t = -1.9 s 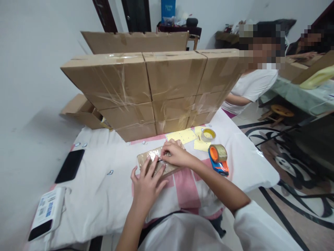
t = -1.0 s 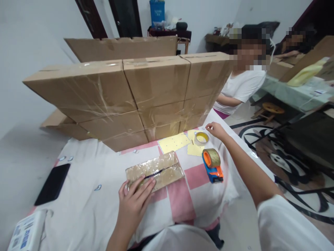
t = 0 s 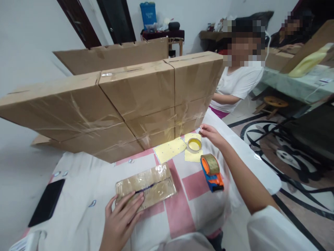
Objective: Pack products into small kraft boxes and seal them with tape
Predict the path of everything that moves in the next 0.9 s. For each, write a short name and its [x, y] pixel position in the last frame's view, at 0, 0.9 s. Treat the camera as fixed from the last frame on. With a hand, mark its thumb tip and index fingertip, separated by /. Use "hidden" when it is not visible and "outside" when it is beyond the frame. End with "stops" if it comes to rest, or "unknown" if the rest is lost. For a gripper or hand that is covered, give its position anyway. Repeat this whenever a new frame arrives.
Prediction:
small white sticker: [200, 130] [175, 187]
left hand: [138, 207]/[144, 197] [133, 212]/[139, 201]
right hand: [200, 132]/[200, 135] [174, 182]/[176, 185]

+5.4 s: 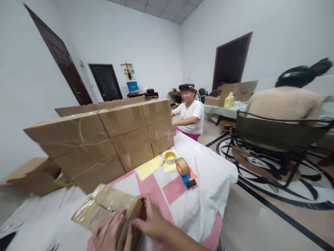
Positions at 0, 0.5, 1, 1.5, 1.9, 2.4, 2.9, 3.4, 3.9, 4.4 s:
small kraft box covered in glossy tape: [109, 211] [112, 211] [121, 202] [197, 138] [187, 140] [183, 137] stops
right hand: [133, 227]/[138, 201] [135, 224]/[134, 202] [140, 216]/[142, 196] [205, 144]/[210, 137] [194, 148]/[198, 140] [195, 150]/[200, 142] [196, 150]/[199, 143] [197, 149]/[197, 149] [193, 144]/[197, 151] [108, 165]/[119, 167]

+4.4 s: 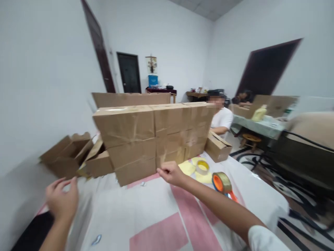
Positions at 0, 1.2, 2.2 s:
small kraft box with handwriting: [65, 158] [72, 154] [43, 223]
printed plastic product packet: hidden [83, 165] [97, 221]
left hand: [77, 177]/[73, 183] [78, 158]/[70, 156] outside
right hand: [159, 170]/[169, 174] [73, 183]/[84, 166] outside

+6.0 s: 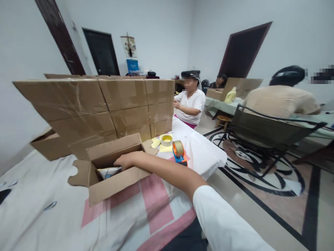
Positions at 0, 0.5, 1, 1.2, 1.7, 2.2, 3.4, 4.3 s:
small kraft box with handwriting: [115, 169] [115, 169] [116, 168] [116, 168] [130, 171] [134, 171] [140, 165] [140, 165]
printed plastic product packet: [110, 172] [116, 167] [116, 167] [116, 167] hidden hidden hidden hidden
orange and blue tape dispenser: [180, 153] [180, 153] [180, 153] [180, 153] [180, 153] [180, 153] [169, 167] [171, 170]
right hand: [123, 172]/[119, 171] [165, 135]/[158, 133] [147, 150]/[138, 153] [148, 151]/[139, 156] [152, 155]/[152, 140] [159, 150]/[159, 139] [176, 153]/[176, 147] [178, 164]/[175, 157]

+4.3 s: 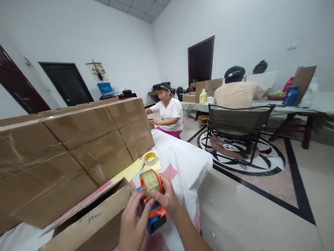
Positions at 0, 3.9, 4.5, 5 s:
orange and blue tape dispenser: [152, 199] [151, 206] [152, 207] [161, 193]
right hand: [151, 195]/[151, 183] [157, 180]/[147, 189] [157, 181]/[147, 193] [164, 170]/[158, 179]

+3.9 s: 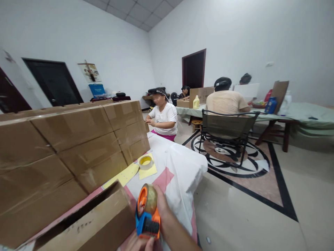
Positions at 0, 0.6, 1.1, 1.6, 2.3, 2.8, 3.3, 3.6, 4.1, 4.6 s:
small kraft box with handwriting: [89, 224] [89, 224] [89, 224] [89, 224] [76, 240] [82, 243] [87, 234] [80, 241] [82, 239] [82, 238]
orange and blue tape dispenser: [148, 211] [149, 212] [159, 196] [156, 175] [149, 178] stops
strip of clear tape: hidden hidden hidden outside [90, 219] [80, 221] [78, 208] [65, 223] [70, 230] [75, 229]
right hand: [153, 183]/[144, 193] [153, 184]/[144, 196] [161, 172]/[155, 182] [155, 164]/[160, 161] [99, 219]/[111, 218] [85, 217]/[91, 215] [80, 197]/[94, 196] [64, 222]/[79, 210] [82, 227]/[79, 217] [78, 220]/[84, 216]

